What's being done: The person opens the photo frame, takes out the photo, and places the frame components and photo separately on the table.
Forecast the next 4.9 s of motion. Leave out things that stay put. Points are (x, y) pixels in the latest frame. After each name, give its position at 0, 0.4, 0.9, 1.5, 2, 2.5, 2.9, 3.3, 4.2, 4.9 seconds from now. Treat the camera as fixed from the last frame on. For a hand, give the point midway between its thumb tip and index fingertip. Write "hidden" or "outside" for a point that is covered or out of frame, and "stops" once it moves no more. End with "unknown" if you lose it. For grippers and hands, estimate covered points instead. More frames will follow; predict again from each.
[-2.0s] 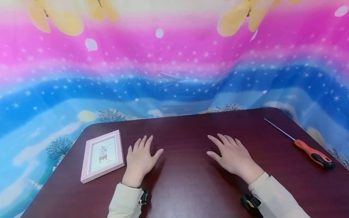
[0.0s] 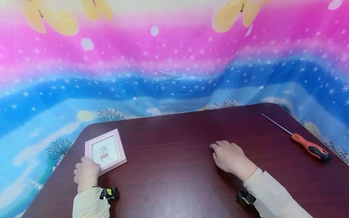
pink photo frame: (105, 151) (111, 150) (119, 148) (126, 145) (131, 144) (135, 142) (144, 141) (148, 140) (161, 140) (174, 137)
left hand: (90, 166) (97, 165) (105, 162) (112, 157) (116, 154) (121, 154) (130, 150) (135, 148) (148, 147) (160, 144)
right hand: (215, 151) (214, 151) (214, 152) (213, 152) (214, 148) (220, 144) (219, 145) (219, 146) stops

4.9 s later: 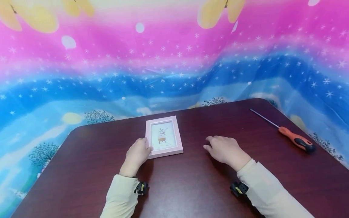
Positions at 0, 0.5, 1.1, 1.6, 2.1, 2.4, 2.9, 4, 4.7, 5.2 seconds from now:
pink photo frame: (164, 136) (174, 133) (176, 132) (175, 131) (175, 133) (175, 133) (174, 132) (168, 118) (160, 111) (152, 119)
left hand: (151, 144) (161, 141) (175, 137) (182, 148) (179, 149) (180, 149) (179, 147) (172, 128) (160, 121) (152, 123)

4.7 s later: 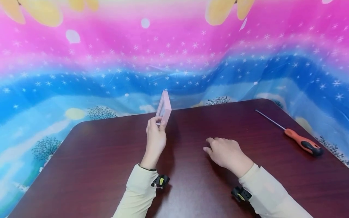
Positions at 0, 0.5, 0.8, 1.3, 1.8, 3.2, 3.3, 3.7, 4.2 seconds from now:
pink photo frame: (164, 109) (156, 117) (150, 119) (144, 122) (143, 127) (155, 133) (157, 133) (167, 133) (173, 133)
left hand: (164, 120) (155, 121) (146, 124) (139, 128) (137, 138) (150, 143) (152, 143) (162, 144) (172, 149)

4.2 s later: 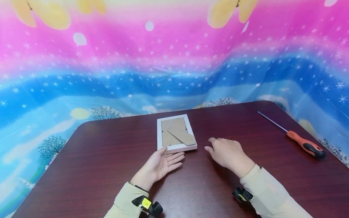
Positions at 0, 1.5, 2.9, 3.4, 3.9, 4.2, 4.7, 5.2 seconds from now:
pink photo frame: (176, 133) (176, 134) (176, 136) (181, 139) stops
screwdriver with orange and black handle: (291, 135) (291, 135) (291, 135) (291, 135) (284, 135) stops
left hand: (174, 149) (159, 130) (163, 144) (167, 146) stops
right hand: (210, 145) (210, 147) (255, 140) (284, 135) (301, 137) (302, 140) stops

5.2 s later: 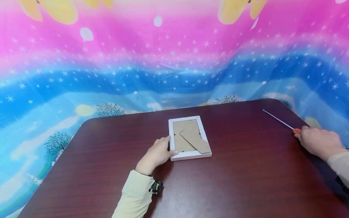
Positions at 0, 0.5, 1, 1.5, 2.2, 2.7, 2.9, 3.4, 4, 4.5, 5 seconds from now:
screwdriver with orange and black handle: (297, 131) (295, 129) (287, 129) (271, 135) (243, 137) (224, 137) (220, 136) (214, 136) (210, 129) (203, 123) (193, 121)
right hand: (307, 139) (304, 136) (295, 136) (278, 139) (247, 140) (229, 138) (225, 138) (219, 137) (219, 130) (214, 124) (210, 120)

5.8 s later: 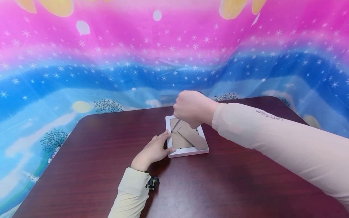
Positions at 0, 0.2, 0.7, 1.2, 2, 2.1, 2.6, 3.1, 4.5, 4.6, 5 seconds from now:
screwdriver with orange and black handle: (179, 121) (176, 124) (173, 128) (176, 124) (201, 116) (204, 116) (211, 123) (213, 127) (221, 125) stops
right hand: (192, 116) (186, 118) (183, 120) (188, 119) (208, 115) (210, 117) (215, 125) (216, 130) (223, 128) stops

